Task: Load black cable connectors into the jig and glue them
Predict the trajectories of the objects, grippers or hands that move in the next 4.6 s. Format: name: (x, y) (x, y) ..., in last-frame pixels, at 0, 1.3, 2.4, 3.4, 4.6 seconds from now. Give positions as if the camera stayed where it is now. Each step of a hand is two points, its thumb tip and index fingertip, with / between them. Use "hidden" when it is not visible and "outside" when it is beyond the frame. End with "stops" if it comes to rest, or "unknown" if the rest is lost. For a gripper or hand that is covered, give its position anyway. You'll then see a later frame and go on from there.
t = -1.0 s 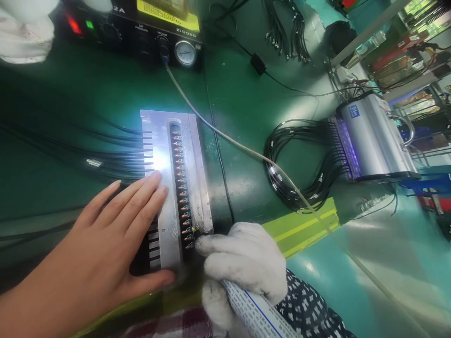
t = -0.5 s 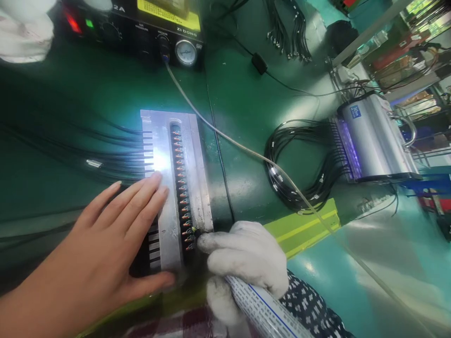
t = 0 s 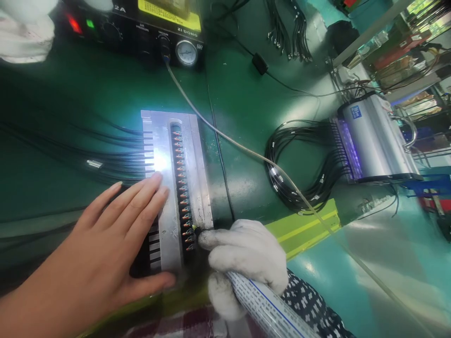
glue dispenser syringe wrapped in printed paper: (254, 296) (257, 316) (256, 309) (253, 324) (256, 328)
right hand: (204, 278)/(203, 267) (209, 295)/(205, 283) (209, 292)/(203, 277) (201, 306)/(201, 290) (204, 308)/(205, 294)

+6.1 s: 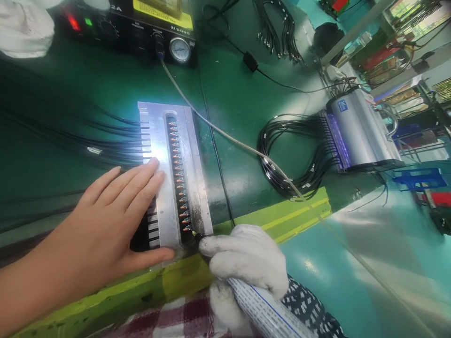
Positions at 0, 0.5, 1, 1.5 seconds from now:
glue dispenser syringe wrapped in printed paper: (252, 300) (245, 301) (245, 307) (246, 307)
right hand: (204, 287)/(202, 273) (193, 291)/(194, 273) (204, 290)/(199, 277) (198, 292)/(196, 278)

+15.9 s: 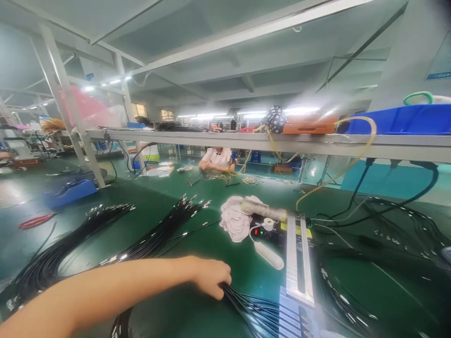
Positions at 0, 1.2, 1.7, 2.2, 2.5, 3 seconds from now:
bundle of black cables with connectors: (227, 289) (215, 262) stops
bundle of black cables with connectors: hidden outside outside outside outside (200, 332)
left hand: (225, 304)/(224, 293) (198, 336)/(211, 291) unknown

